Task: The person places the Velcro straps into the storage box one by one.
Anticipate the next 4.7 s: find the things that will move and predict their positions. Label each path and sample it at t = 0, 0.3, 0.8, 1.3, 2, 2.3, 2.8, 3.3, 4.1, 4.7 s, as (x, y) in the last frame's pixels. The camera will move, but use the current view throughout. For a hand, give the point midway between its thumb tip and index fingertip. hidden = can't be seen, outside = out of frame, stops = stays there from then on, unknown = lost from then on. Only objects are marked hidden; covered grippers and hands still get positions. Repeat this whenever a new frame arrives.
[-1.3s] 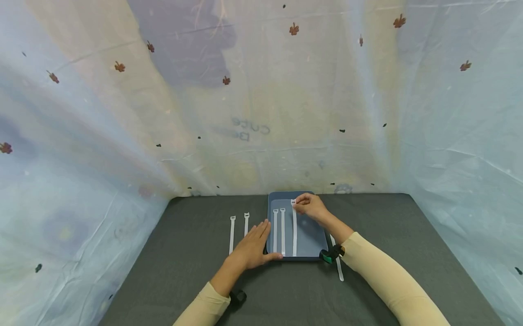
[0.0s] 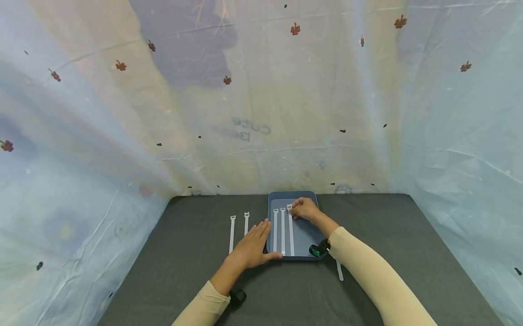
white Velcro strap: (338, 265) (338, 265) (338, 265) (338, 265) (338, 265) (338, 265) (338, 265) (338, 265) (338, 265) (344, 254)
right hand: (288, 211) (288, 212) (288, 212) (288, 211) (291, 207) (295, 207) (311, 210) (324, 217) (330, 225) (329, 227)

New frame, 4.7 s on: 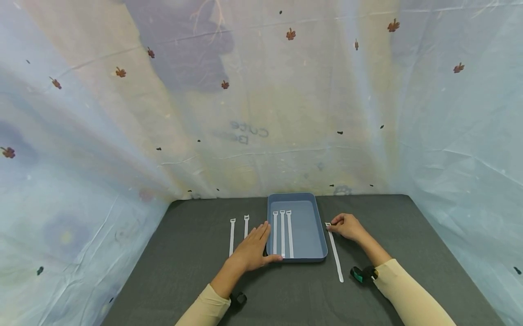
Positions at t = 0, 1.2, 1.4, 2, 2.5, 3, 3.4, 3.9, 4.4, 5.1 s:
white Velcro strap: (335, 252) (334, 252) (335, 251) (334, 248) (328, 247) (318, 239) (313, 231) (306, 219) (303, 227) (297, 230)
right hand: (328, 228) (328, 229) (329, 228) (326, 223) (319, 220) (311, 216) (308, 206) (304, 198) (297, 203) (292, 211)

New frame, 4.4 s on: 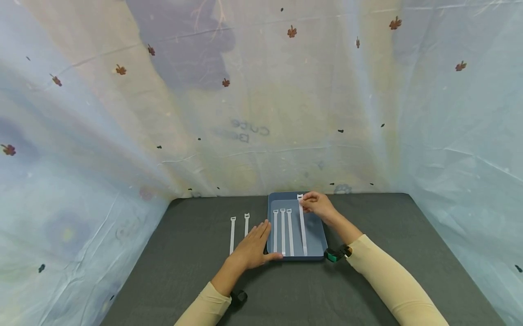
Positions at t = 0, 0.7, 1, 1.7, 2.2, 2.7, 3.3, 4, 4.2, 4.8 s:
right hand: (297, 202) (292, 210) (292, 211) (293, 213) (295, 213) (295, 213) (299, 209) (311, 216) (312, 220) (315, 230)

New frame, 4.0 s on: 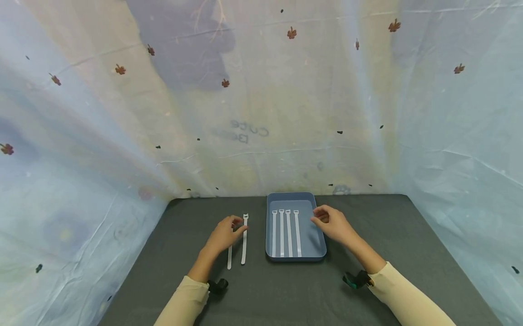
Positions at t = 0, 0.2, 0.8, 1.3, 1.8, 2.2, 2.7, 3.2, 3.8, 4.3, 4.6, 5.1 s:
white Velcro strap: (230, 251) (230, 251) (230, 251) (230, 251) (231, 241) (230, 242) (229, 241) (230, 242) (231, 240) (235, 229) (240, 214) (253, 200)
left hand: (240, 226) (234, 224) (227, 222) (227, 222) (228, 224) (228, 225) (227, 227) (226, 226) (228, 221) (232, 211) (235, 203) (247, 193)
right hand: (310, 217) (311, 221) (314, 231) (315, 237) (312, 239) stops

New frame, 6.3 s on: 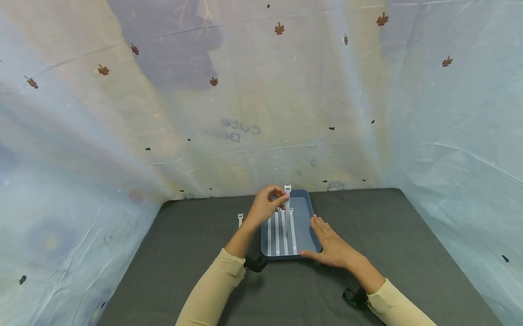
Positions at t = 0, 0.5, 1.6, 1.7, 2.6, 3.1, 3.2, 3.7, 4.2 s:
white Velcro strap: (287, 209) (297, 215) (300, 222) (302, 223) (307, 228) stops
left hand: (285, 197) (292, 201) (293, 204) (295, 206) (301, 214) (301, 215) (300, 214) (292, 213) (274, 207)

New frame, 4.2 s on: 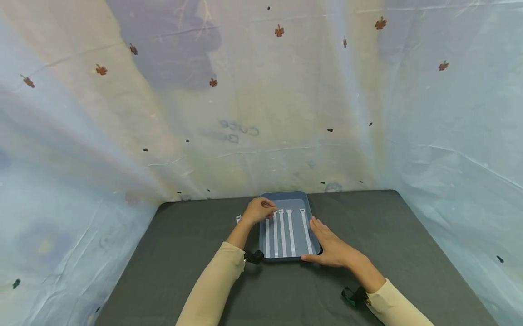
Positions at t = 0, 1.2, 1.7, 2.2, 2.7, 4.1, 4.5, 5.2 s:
white Velcro strap: (238, 219) (238, 219) (239, 242) (239, 241) (239, 241) (238, 239) (242, 232) (254, 215)
left hand: (272, 209) (236, 216) (233, 220) (234, 221) (234, 221) (235, 216) (237, 207) (242, 190)

